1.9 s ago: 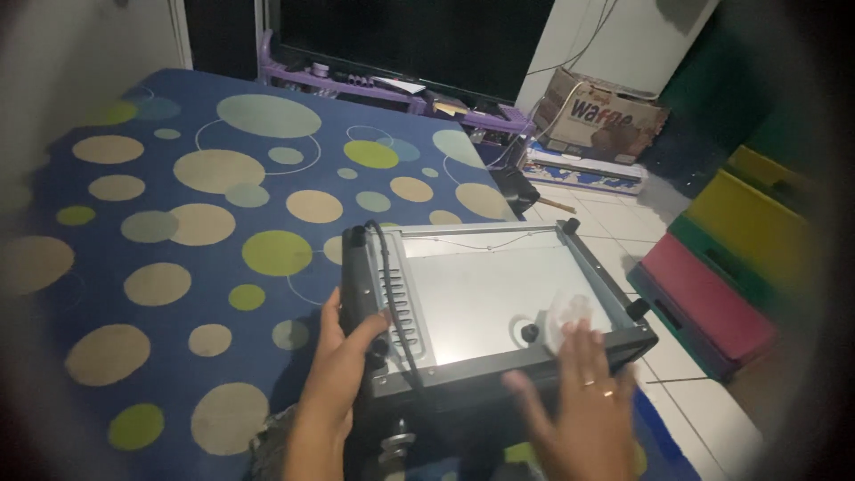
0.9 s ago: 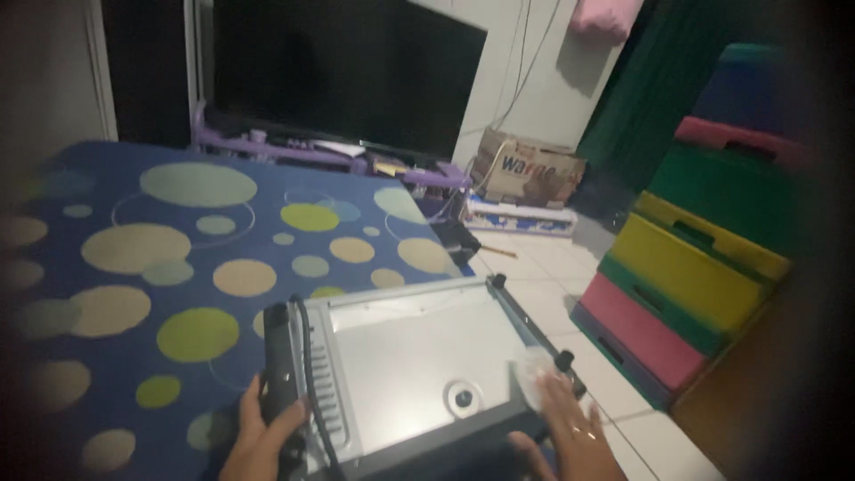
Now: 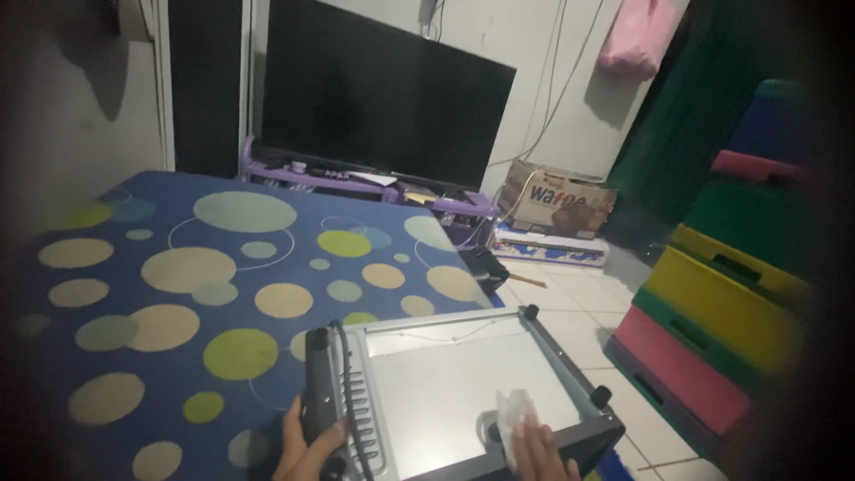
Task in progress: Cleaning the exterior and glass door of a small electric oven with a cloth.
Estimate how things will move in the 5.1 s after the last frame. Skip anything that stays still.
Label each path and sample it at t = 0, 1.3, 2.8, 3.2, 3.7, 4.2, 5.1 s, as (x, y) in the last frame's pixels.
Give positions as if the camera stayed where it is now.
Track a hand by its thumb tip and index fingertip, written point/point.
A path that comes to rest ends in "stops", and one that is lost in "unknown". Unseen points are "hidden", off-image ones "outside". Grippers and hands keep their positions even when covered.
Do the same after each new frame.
small white wiping cloth: (514, 417) (425, 448) (394, 449) (378, 446) (373, 425) (370, 398) (346, 368)
black power cord: (347, 401) (336, 412) (318, 424) (320, 431) (316, 423) (336, 400) (397, 384)
left hand: (336, 429)/(305, 397) (364, 434)/(338, 422) outside/(324, 460) outside/(321, 469) (337, 480)/(328, 461) (344, 448)/(345, 445) unknown
right hand: (525, 441)/(528, 423) outside/(444, 461) outside/(396, 467) outside/(375, 470) (392, 477)/(374, 444) (384, 434)/(375, 395) (351, 376)/(342, 397)

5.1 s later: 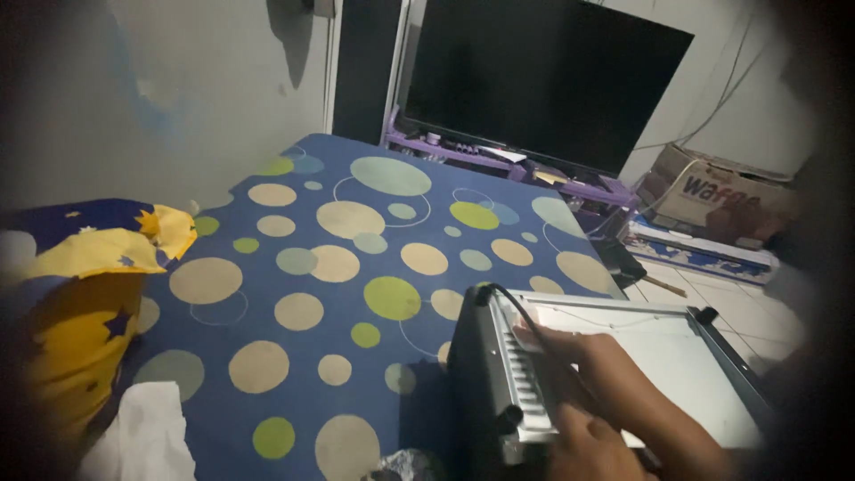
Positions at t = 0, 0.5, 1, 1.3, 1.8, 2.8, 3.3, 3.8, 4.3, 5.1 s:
small white wiping cloth: (529, 329) (561, 331) (664, 404) (666, 397) (635, 366) (639, 403) (660, 401) (605, 388) (548, 374) (522, 320)
black power cord: (554, 357) (573, 359) (601, 367) (602, 365) (562, 344) (466, 336) (470, 335) (478, 334) stops
right hand: (537, 336)/(521, 354) (578, 377)/(548, 334) outside/(670, 427) (646, 477)/(682, 407) (612, 430)/(643, 368) (679, 433)/(665, 410) (697, 434)/(674, 404) unknown

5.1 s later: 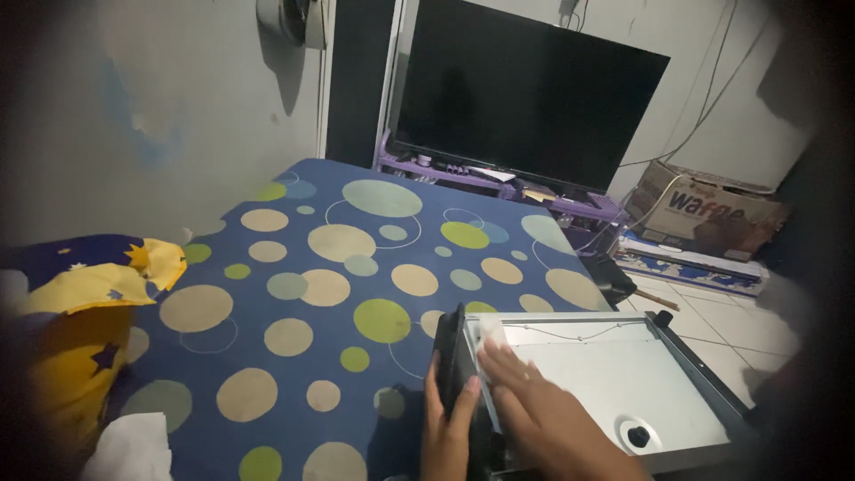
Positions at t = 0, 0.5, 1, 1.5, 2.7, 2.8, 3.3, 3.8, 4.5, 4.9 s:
small white wiping cloth: (489, 334) (487, 301) (506, 380) (525, 400) (512, 445) (512, 445) (515, 448) (470, 426) (473, 435) (514, 452)
right hand: (506, 391)/(486, 352) (494, 347)/(480, 317) (524, 441)/(501, 397) outside/(527, 429) outside/(530, 457) outside/(535, 463) outside/(532, 450) (517, 448)/(492, 431) (531, 447)/(492, 425) outside/(525, 460)

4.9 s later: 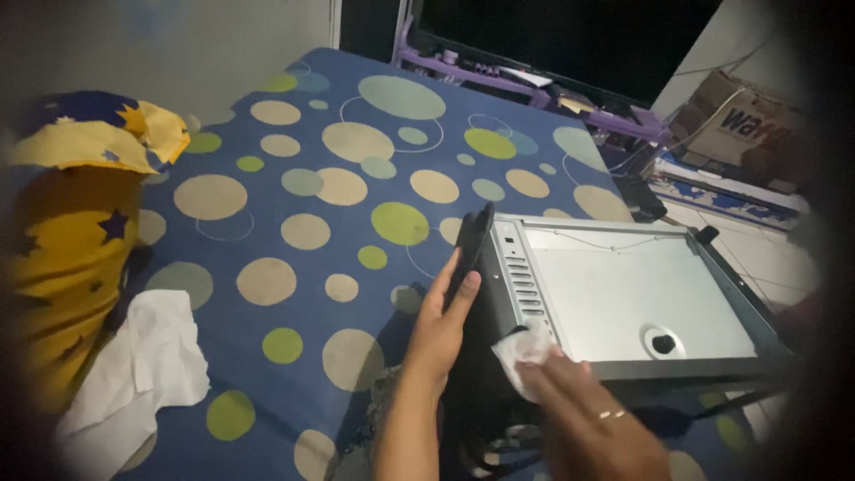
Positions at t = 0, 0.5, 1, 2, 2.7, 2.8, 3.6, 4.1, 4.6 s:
small white wiping cloth: (522, 355) (514, 363) (546, 331) (528, 277) (511, 257) (512, 240) (515, 244) (515, 253) (507, 240)
black power cord: (473, 251) (470, 256) (470, 254) (472, 254) (464, 259) (470, 256) (465, 249) (454, 247) (462, 254)
left hand: (473, 274)/(460, 253) (472, 277)/(460, 257) (469, 276)/(456, 260) (471, 275)/(460, 259) (458, 287)/(451, 269) (460, 287)/(454, 268) (459, 270)/(464, 262) (440, 271)/(456, 276) (454, 285)/(453, 278)
right hand: (550, 402)/(534, 363) (533, 405)/(527, 370) (548, 409)/(553, 342) (541, 328)/(537, 279) (519, 307)/(523, 271) (515, 285)/(518, 249) (524, 288)/(522, 252) (532, 299)/(528, 270) (512, 295)/(510, 258)

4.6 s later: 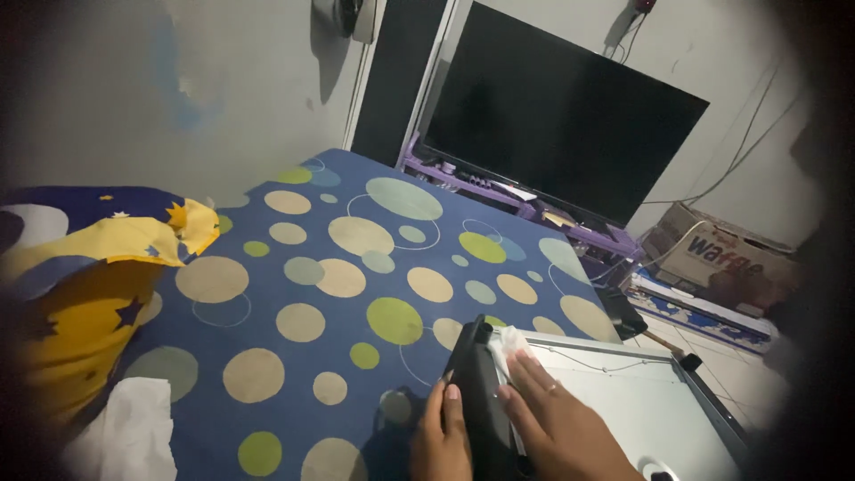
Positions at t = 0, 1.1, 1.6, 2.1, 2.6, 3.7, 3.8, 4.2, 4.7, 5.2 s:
small white wiping cloth: (506, 347) (497, 347) (490, 352) (484, 378) (480, 364) (499, 372) (504, 358) (513, 383) (507, 351) (512, 364)
left hand: (451, 388)/(450, 378) (443, 392)/(455, 369) (465, 407)/(462, 367) (468, 423)/(460, 372) (470, 429)/(460, 377) (467, 422)/(462, 376) (467, 422)/(462, 377) (466, 419)/(463, 379) (468, 417)/(461, 381) (470, 412)/(463, 379)
right hand: (511, 406)/(508, 365) (510, 378)/(506, 362) (513, 399)/(497, 371) (524, 421)/(502, 395) (502, 426)/(485, 381) (526, 420)/(508, 387) (527, 397)/(513, 368) (552, 427)/(532, 395) (541, 384)/(520, 367) (531, 402)/(522, 377)

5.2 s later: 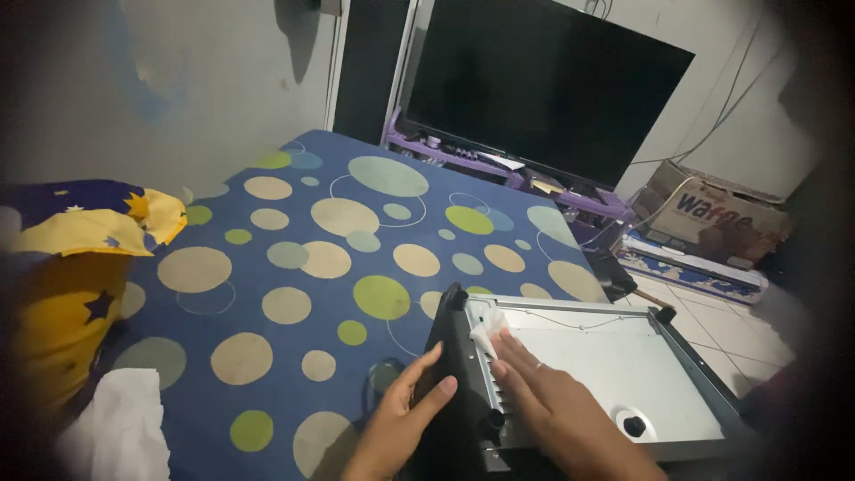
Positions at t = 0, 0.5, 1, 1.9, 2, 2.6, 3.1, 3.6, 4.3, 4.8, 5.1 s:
small white wiping cloth: (489, 331) (498, 366) (514, 372) (468, 284) (468, 281) (470, 288) (471, 288) (484, 323) (489, 350) (506, 374) (517, 395)
left hand: (449, 379)/(445, 349) (451, 377)/(443, 347) (449, 369)/(442, 348) (455, 370)/(446, 347) (455, 371)/(445, 346) (460, 378)/(445, 349) (464, 378)/(444, 343) (465, 374)/(444, 342) stops
right hand: (507, 366)/(501, 343) (516, 421)/(510, 375) (533, 417)/(514, 367) (482, 320)/(479, 298) (481, 324)/(476, 300) (475, 337)/(472, 313) (479, 329)/(472, 304) (506, 372)/(490, 339) (516, 397)/(498, 355) (531, 454)/(518, 395) outside/(526, 425)

